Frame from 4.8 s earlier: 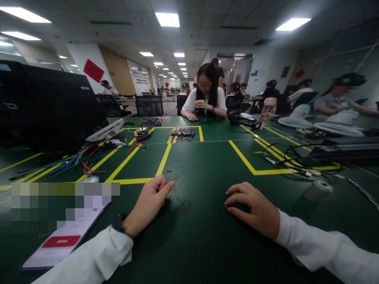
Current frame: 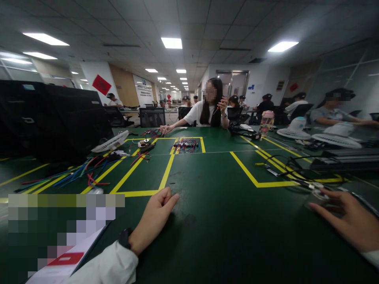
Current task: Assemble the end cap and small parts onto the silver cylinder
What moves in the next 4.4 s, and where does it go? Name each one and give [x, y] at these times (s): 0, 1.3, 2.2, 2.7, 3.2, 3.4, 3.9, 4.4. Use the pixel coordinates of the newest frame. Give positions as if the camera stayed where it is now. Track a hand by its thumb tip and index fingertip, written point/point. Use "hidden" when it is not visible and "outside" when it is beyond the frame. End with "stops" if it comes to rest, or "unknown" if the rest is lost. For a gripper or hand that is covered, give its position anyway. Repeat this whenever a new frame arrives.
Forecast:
silver cylinder: [316, 198] [217, 210] [216, 213] [216, 213] [249, 186] [292, 193] [317, 197] [320, 198]
right hand: [312, 207]/[320, 194] [219, 223]/[219, 204] [234, 214]/[231, 210] [230, 219]/[226, 184] [252, 196]/[249, 178] [292, 197]/[289, 178] [314, 200]/[325, 180] [240, 222]/[236, 214]

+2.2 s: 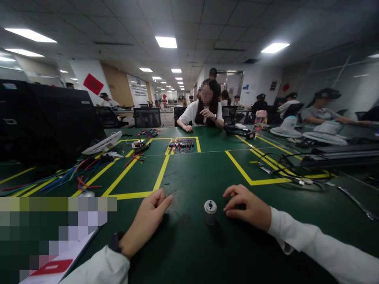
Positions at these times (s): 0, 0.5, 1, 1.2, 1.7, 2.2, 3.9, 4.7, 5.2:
silver cylinder: [210, 212] [210, 212] [242, 184] [283, 189] [306, 192] [308, 193] [308, 193] [308, 193] [290, 189]
left hand: [171, 196]/[162, 206] [172, 196]/[163, 206] [171, 196]/[161, 206] [171, 196]/[161, 206] [172, 196]/[162, 207] [173, 196]/[163, 207] [173, 196]/[163, 206] [160, 191]/[169, 206] [166, 190]/[173, 189]
right hand: [227, 212]/[225, 208] [224, 217]/[220, 183] [245, 194]/[241, 176] [283, 193]/[280, 175] [303, 195]/[313, 176] [233, 220]/[230, 212] [297, 188]/[306, 176] [247, 190]/[262, 196] unknown

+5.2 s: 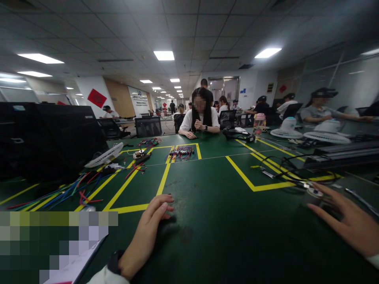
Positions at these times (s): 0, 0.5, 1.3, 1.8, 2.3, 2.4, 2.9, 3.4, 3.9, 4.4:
silver cylinder: [294, 195] [279, 192] [210, 218] [210, 218] [210, 218] [210, 218] [210, 218] [232, 199] [320, 198] [308, 201]
small dark ring: hidden hidden [209, 212] [207, 212] [222, 228] [221, 226] [224, 245] stops
left hand: [166, 201]/[174, 201] [168, 202]/[174, 203] [168, 203]/[174, 207] [169, 204]/[175, 208] [168, 204]/[174, 209] [168, 204]/[174, 209] [169, 204]/[175, 210] [167, 203]/[173, 210] [169, 205]/[175, 211] [170, 203]/[176, 212]

